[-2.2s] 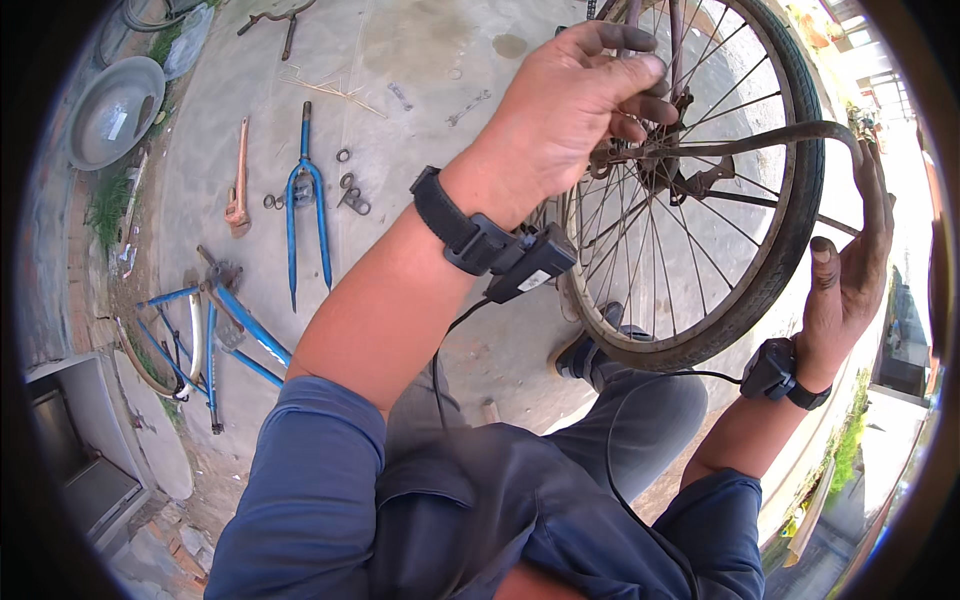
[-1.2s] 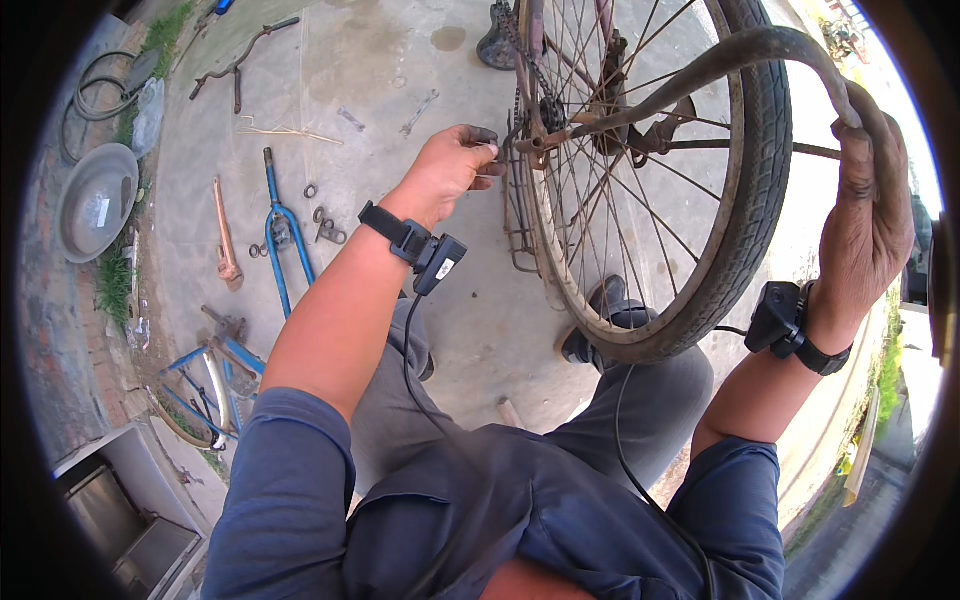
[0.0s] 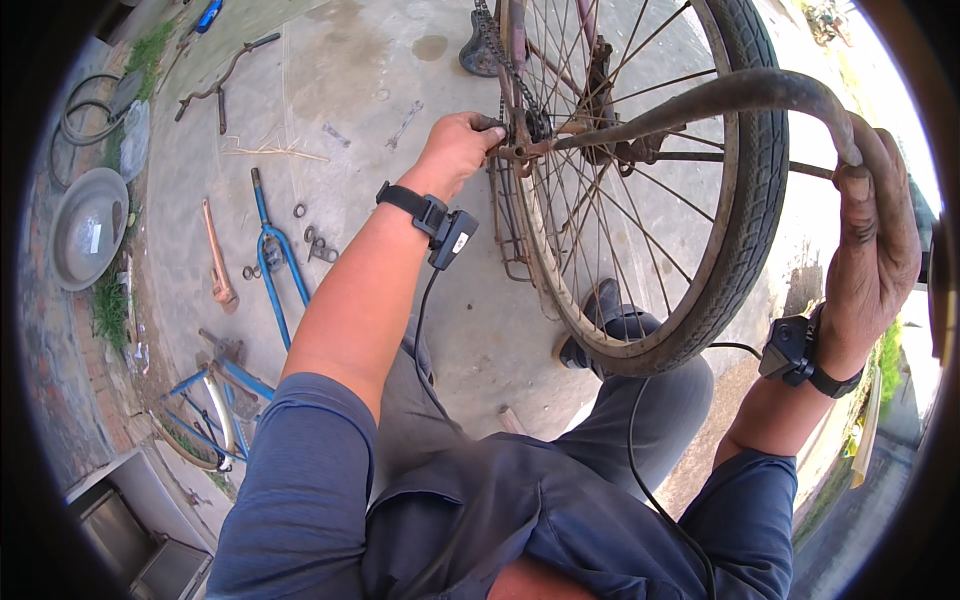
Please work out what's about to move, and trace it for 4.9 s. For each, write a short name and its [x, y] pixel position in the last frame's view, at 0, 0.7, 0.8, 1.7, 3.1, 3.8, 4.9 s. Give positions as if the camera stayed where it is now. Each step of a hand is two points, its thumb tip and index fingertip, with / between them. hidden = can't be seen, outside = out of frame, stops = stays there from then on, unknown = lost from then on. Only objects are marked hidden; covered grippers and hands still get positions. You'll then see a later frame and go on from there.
rusty U-shaped bicycle kickstand: [750, 90] [752, 88] [755, 91] [754, 94] [750, 88] [772, 260] [734, 37]
right hand: [841, 173]/[842, 112] [838, 169]/[838, 110] [840, 173]/[840, 110] [847, 182]/[853, 127] [861, 184]/[864, 134] [826, 255]/[845, 159] [841, 151]/[839, 102]

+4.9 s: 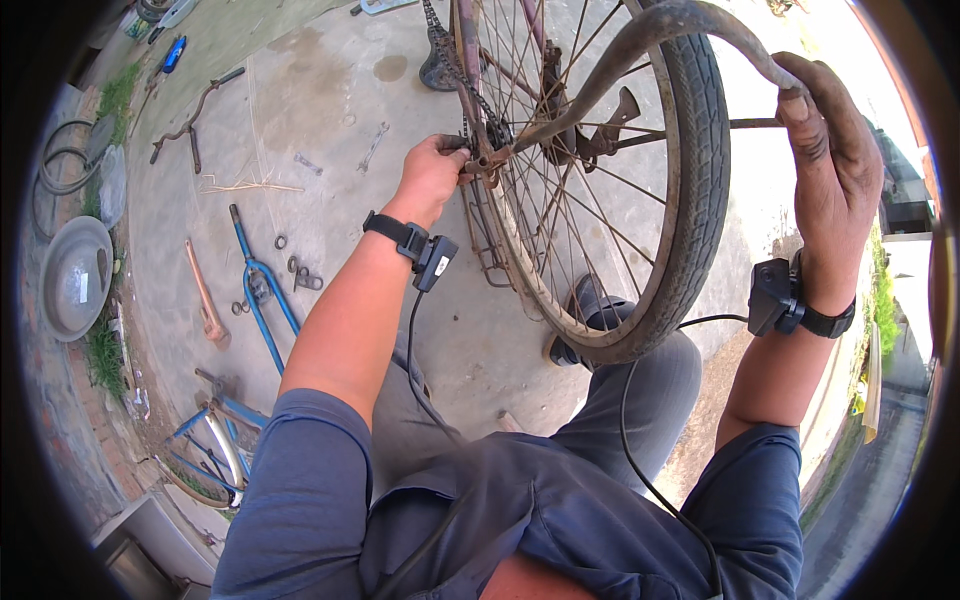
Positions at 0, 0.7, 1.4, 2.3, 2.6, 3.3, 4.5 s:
rusty U-shaped bicycle kickstand: [667, 19] [627, 35] [683, 214] [612, 279] [602, 271] [620, 294] [630, 294]
left hand: [466, 149]/[466, 144] [439, 158]/[445, 147] [431, 207]/[438, 210] [303, 32]/[316, 44] unknown
right hand: [785, 108]/[780, 63] [779, 86]/[767, 46] [776, 142]/[763, 119] [708, 143]/[713, 159] [737, 156]/[725, 135] [752, 149]/[759, 142] [767, 150]/[763, 136]

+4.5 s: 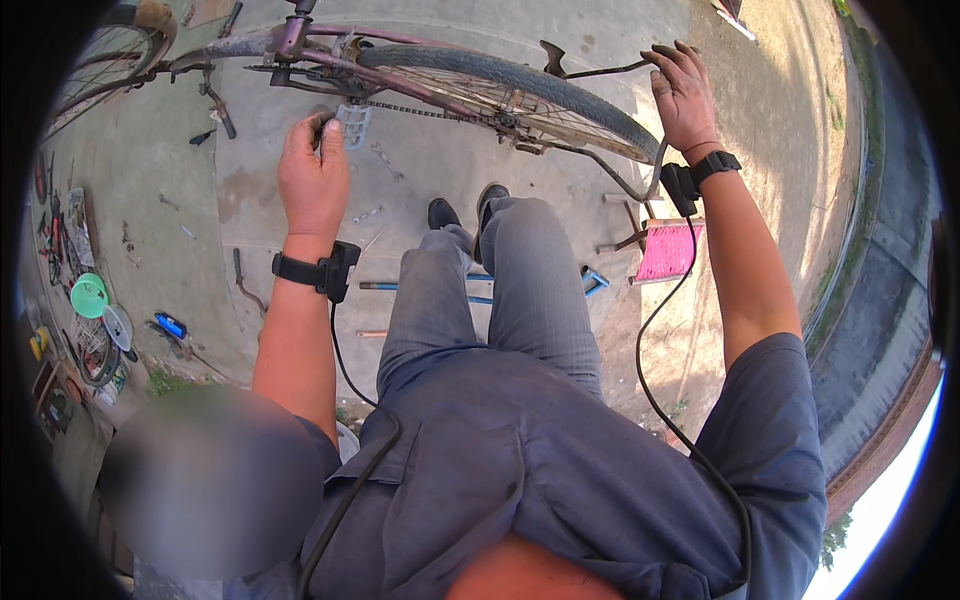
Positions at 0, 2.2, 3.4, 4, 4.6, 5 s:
rusty U-shaped bicycle kickstand: [641, 196] hidden hidden hidden [647, 151] [647, 151]
left hand: [335, 123]/[329, 117] [484, 118]/[478, 105] [504, 124]/[488, 104] stops

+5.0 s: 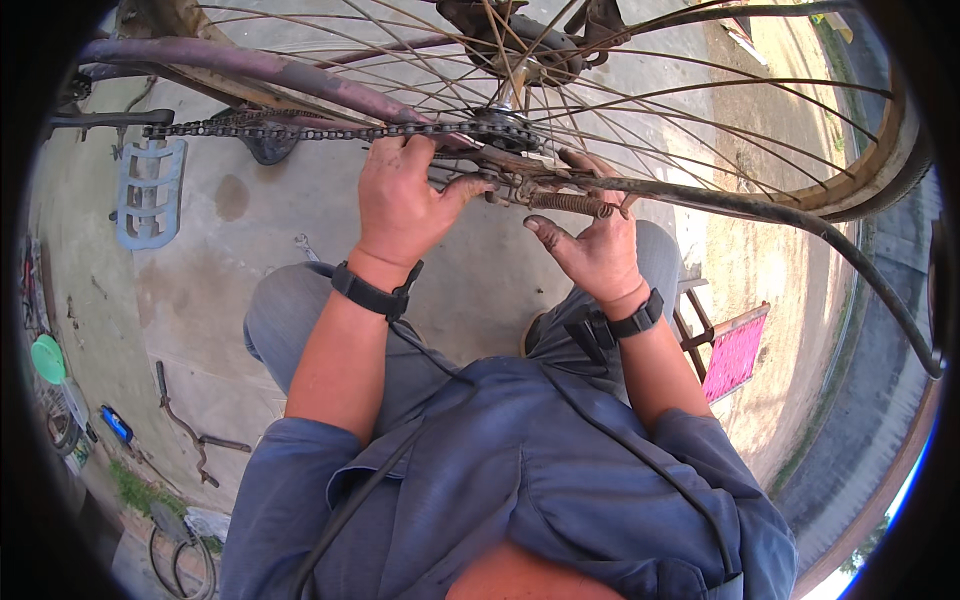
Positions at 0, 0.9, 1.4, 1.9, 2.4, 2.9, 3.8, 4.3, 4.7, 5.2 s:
rusty U-shaped bicycle kickstand: [802, 222] [792, 215] [797, 220] [787, 213] [771, 204] [762, 195] stops
small metal axle nut: hidden hidden hidden [446, 188] [466, 181] [460, 182] [462, 181] [452, 177] [458, 170] [464, 182]
left hand: [484, 183]/[449, 144] [478, 177]/[446, 141] [453, 175]/[428, 147] [451, 192]/[451, 180] [466, 191]/[451, 173] [472, 183]/[456, 189] [473, 179]/[449, 190] [447, 171]/[453, 176] [467, 172]/[470, 187] [477, 174]/[474, 187]
right hand: [531, 224]/[565, 170] [466, 192]/[472, 162] [464, 192]/[469, 161] [456, 196]/[471, 153] [443, 209]/[462, 151] [452, 196]/[464, 153] [450, 195]/[464, 147] [451, 195]/[461, 152] [452, 199]/[464, 161] [461, 194]/[468, 159]

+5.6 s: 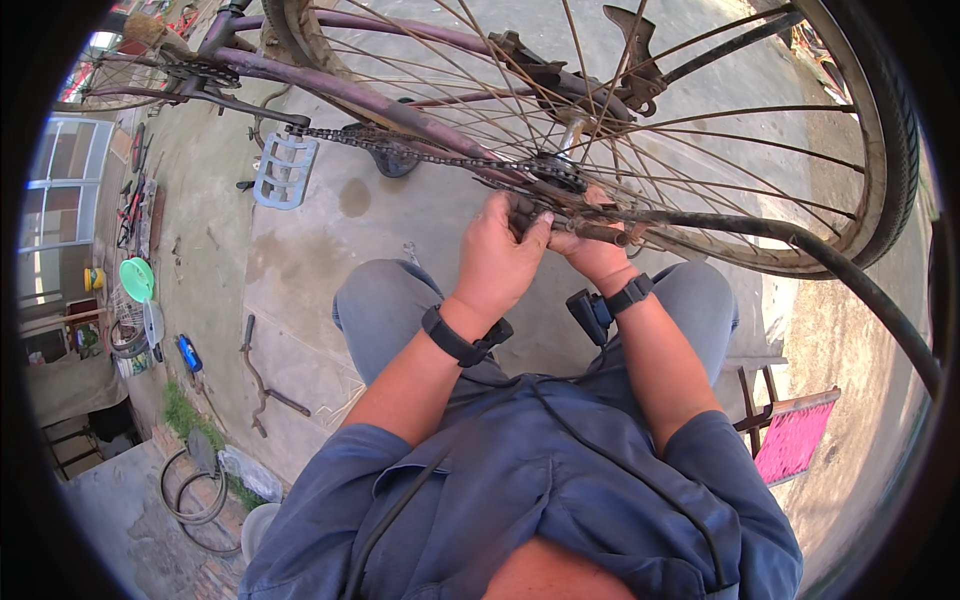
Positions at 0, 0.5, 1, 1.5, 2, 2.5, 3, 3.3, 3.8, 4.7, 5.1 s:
rusty U-shaped bicycle kickstand: [795, 237] [792, 238] [775, 226] [812, 299] [280, 133] hidden hidden hidden hidden hidden hidden
small metal axle nut: [533, 216] [530, 213] [534, 212] [518, 206] [492, 199] hidden hidden hidden hidden hidden hidden
left hand: [541, 205]/[535, 216] [543, 214]/[536, 224] [541, 216]/[523, 219] [530, 214]/[509, 220] [504, 206]/[488, 219] [484, 208]/[481, 215] [478, 223]/[475, 224] [475, 230]/[473, 237] [472, 247]/[470, 231] [472, 249]/[468, 238] [469, 247]/[463, 235]
right hand: [533, 232]/[551, 202] [531, 232]/[550, 193] [534, 227]/[551, 186] [569, 229]/[573, 210] [558, 215]/[537, 191] [528, 209]/[512, 192] [566, 215]/[554, 192] [549, 210]/[541, 192] [571, 228]/[551, 217] [542, 213]/[522, 214] [543, 216]/[522, 205]

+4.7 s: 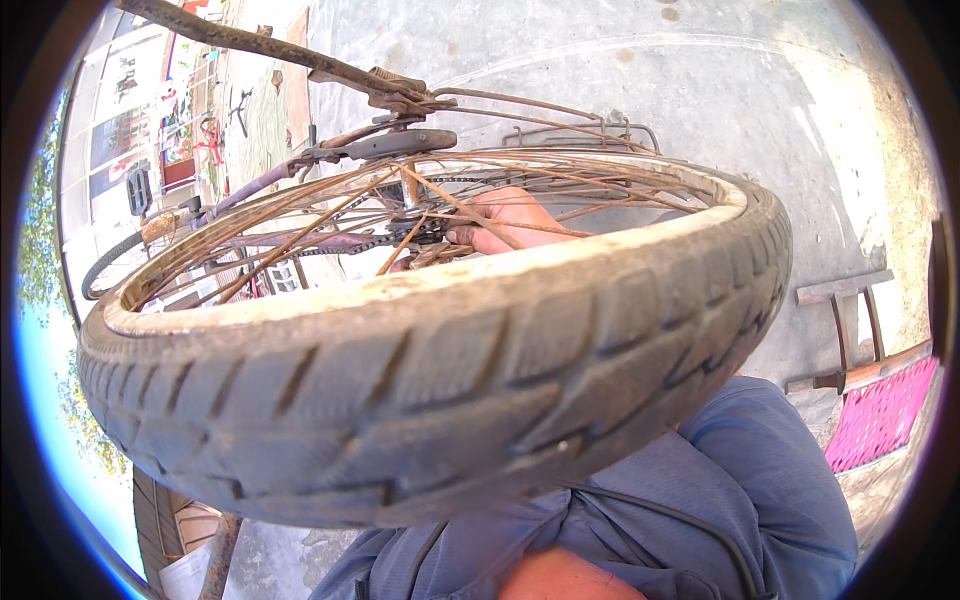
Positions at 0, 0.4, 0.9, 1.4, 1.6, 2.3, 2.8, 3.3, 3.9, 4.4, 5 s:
rusty U-shaped bicycle kickstand: [218, 562] [218, 579] [216, 581] [217, 561] [201, 598] [141, 518] [156, 535] [151, 534] [154, 538] stops
left hand: [449, 270]/[446, 259] [443, 270]/[440, 259] [438, 273]/[435, 261] [436, 272]/[432, 260] [426, 275]/[421, 261] [258, 333]/[327, 317] [265, 341]/[337, 335] [265, 343]/[332, 328] [266, 332]/[327, 327] [266, 333]/[325, 327] [265, 343]/[330, 333]
right hand: [459, 233]/[457, 233] [453, 240]/[448, 228] [460, 230]/[458, 234] [460, 226]/[456, 225] [467, 211]/[453, 214] [454, 229]/[451, 224] [451, 233]/[450, 223] [450, 235]/[449, 225] [447, 237]/[444, 226] [446, 231]/[445, 213] [441, 227]/[432, 205]

